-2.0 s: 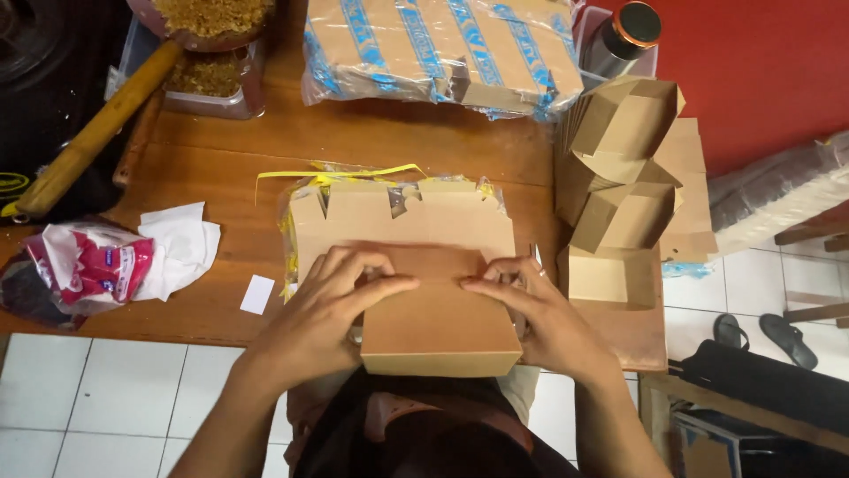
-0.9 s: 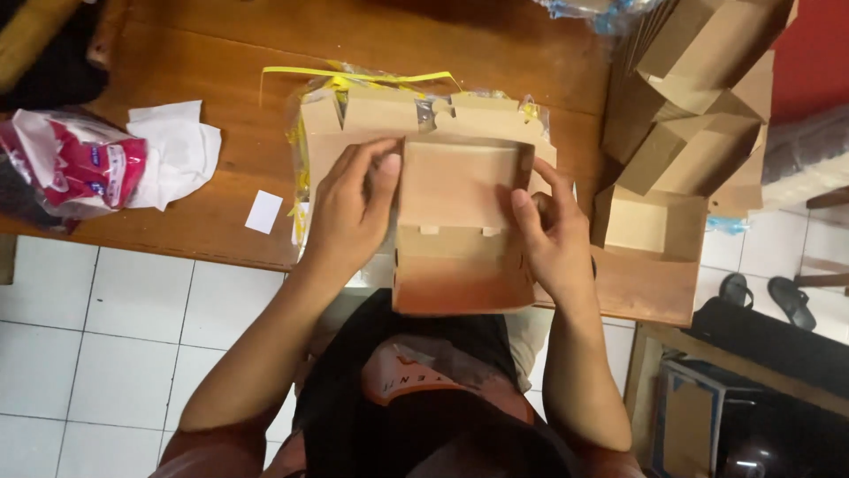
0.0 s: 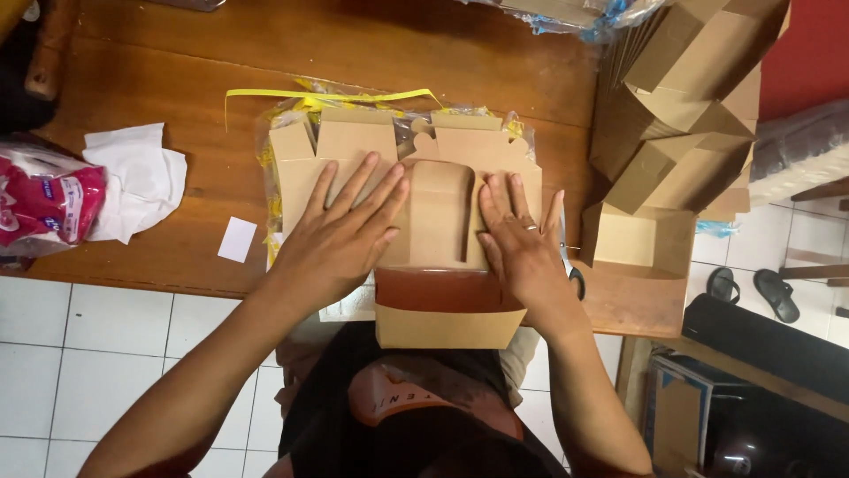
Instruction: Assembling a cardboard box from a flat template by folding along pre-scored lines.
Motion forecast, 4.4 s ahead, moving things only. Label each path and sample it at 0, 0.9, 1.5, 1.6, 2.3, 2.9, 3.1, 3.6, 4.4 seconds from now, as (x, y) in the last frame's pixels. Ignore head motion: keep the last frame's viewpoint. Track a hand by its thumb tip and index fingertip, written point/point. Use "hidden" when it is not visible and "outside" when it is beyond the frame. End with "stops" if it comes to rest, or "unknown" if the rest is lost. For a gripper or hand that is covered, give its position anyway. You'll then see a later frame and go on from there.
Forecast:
folded brown cardboard box: (447, 263) (441, 259) (444, 256) (445, 258) (442, 279) (508, 255) (523, 237) (766, 247) (732, 232)
left hand: (395, 233)/(409, 184) (397, 233)/(399, 183) (400, 218)/(410, 168) (402, 220)/(408, 171) (415, 243)/(421, 179) (429, 265)/(429, 230) (453, 258)/(440, 210) (705, 222)/(662, 226) (665, 217)/(650, 188)
right hand: (481, 235)/(481, 188) (470, 223)/(473, 185) (464, 204)/(461, 160) (464, 206)/(461, 162) (472, 248)/(494, 184) (543, 250)/(536, 225) (545, 246)/(555, 246) (787, 267)/outside (773, 273)/(813, 248)

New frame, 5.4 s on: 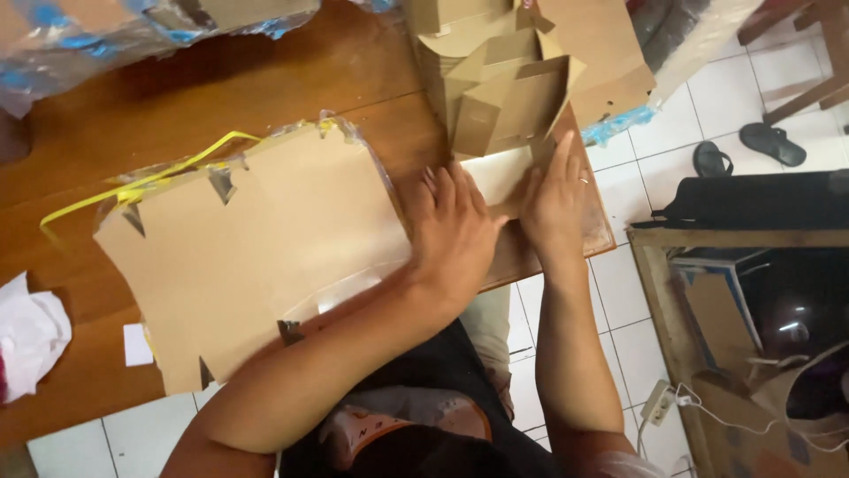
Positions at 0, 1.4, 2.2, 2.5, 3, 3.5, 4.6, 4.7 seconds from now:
folded brown cardboard box: (507, 143) (517, 140) (484, 167) stops
left hand: (503, 223)/(465, 175) (502, 281)/(492, 232) (187, 333)/(108, 291) (174, 332)/(119, 286) (225, 391)/(204, 357) (205, 369)/(200, 367) (211, 375)/(209, 349) (202, 369)/(195, 344)
right hand: (538, 175)/(570, 134) (511, 161)/(565, 108) (220, 410)/(191, 353) (242, 391)/(207, 345) (228, 393)/(203, 352) (210, 381)/(216, 356) (247, 333)/(232, 239) (246, 335)/(230, 241)

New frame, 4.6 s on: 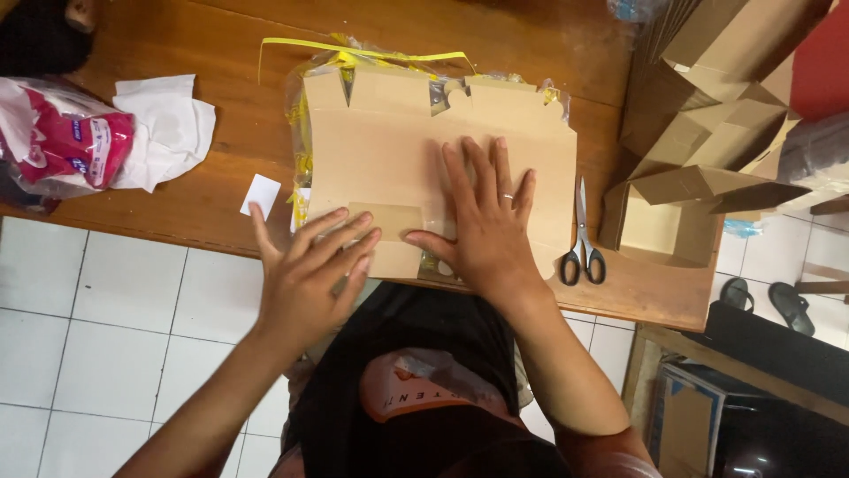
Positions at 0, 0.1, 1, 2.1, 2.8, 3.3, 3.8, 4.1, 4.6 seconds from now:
left hand: (370, 261)/(381, 236) (366, 252)/(372, 226) (378, 197)/(371, 141) (374, 194)/(368, 146) (386, 198)/(367, 151) (404, 186)/(398, 124) (403, 180)/(391, 126) (376, 150)/(340, 83) (353, 126)/(319, 71)
right hand: (405, 239)/(445, 147) (405, 241)/(443, 148) (392, 156)/(404, 91) (400, 125)/(405, 78) (409, 151)/(380, 120) (407, 180)/(394, 132) (397, 181)/(401, 132) (357, 220)/(389, 146) (388, 250)/(384, 133)

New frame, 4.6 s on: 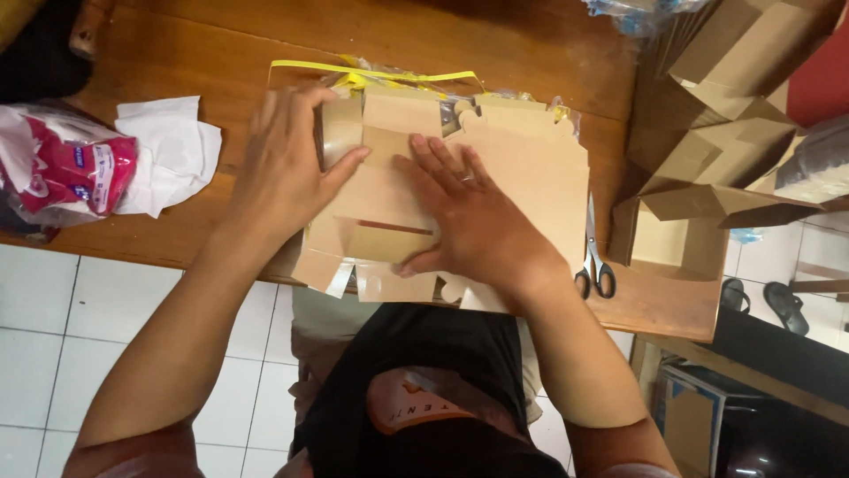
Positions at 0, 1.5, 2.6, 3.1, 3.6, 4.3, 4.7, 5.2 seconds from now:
left hand: (365, 152)/(331, 98) (372, 190)/(362, 138) (332, 310)/(345, 269) (327, 291)/(351, 276) (351, 267)/(320, 261) (330, 248)/(320, 219) (350, 255)/(322, 201) (331, 215)/(306, 170)
right hand: (401, 275)/(396, 158) (400, 256)/(407, 156) stops

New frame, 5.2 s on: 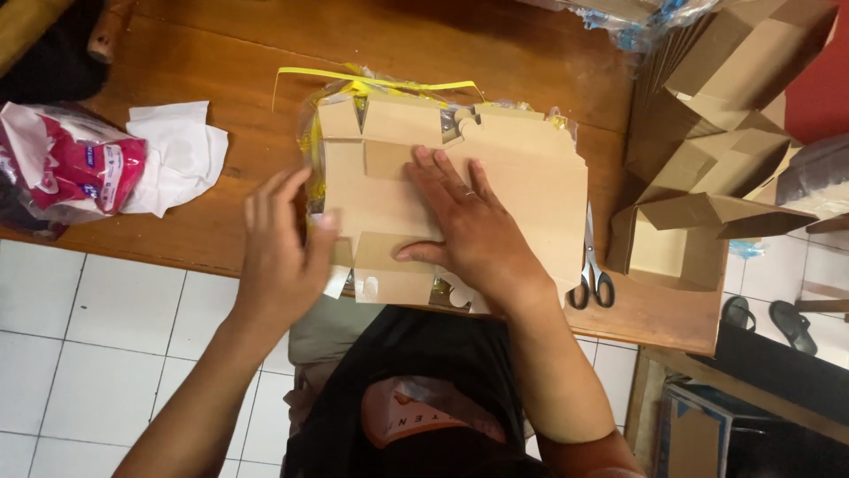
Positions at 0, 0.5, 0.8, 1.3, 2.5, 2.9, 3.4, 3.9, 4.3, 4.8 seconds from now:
left hand: (329, 217)/(307, 173) (388, 190)/(362, 144) (388, 189)/(387, 148) (400, 196)/(377, 151) (464, 294)/(455, 285) (461, 269)/(463, 232) (462, 312)/(476, 278) (480, 289)/(466, 273) (465, 286)/(463, 274) (466, 288)/(468, 274)
right hand: (398, 258)/(410, 163) (396, 258)/(412, 162) (397, 259)/(412, 164) (410, 271)/(421, 211) (474, 322)/(482, 270) (471, 269)/(480, 259) (471, 267)/(498, 206) (485, 206)/(485, 163) (458, 161)/(476, 102) (458, 167)/(478, 125)

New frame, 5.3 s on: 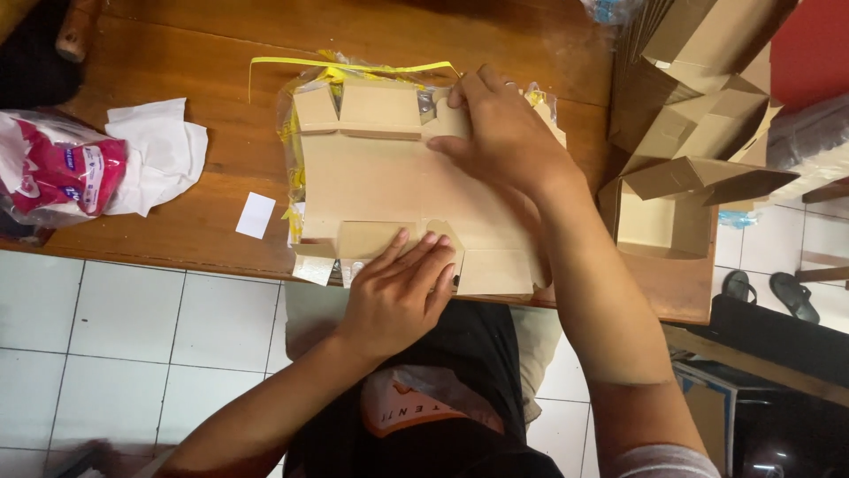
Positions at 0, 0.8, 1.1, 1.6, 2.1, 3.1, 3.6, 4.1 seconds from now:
flat die-cut cardboard template: (430, 186) (430, 185) (429, 185) (431, 184) (430, 184) (440, 186) (447, 183) (441, 179)
left hand: (448, 264)/(451, 252) (446, 263)/(451, 249) (445, 262)/(449, 250) (454, 266)/(454, 246) (454, 265)/(454, 250) (476, 298)/(473, 248) (482, 256)/(479, 261) (488, 257)/(502, 239)
right hand: (433, 147)/(459, 114) (448, 149)/(457, 112) (445, 144)/(464, 112) (444, 162)/(451, 169) (423, 182)/(435, 151) (495, 252)/(492, 216) (524, 286)/(518, 254) (503, 244)/(557, 165)

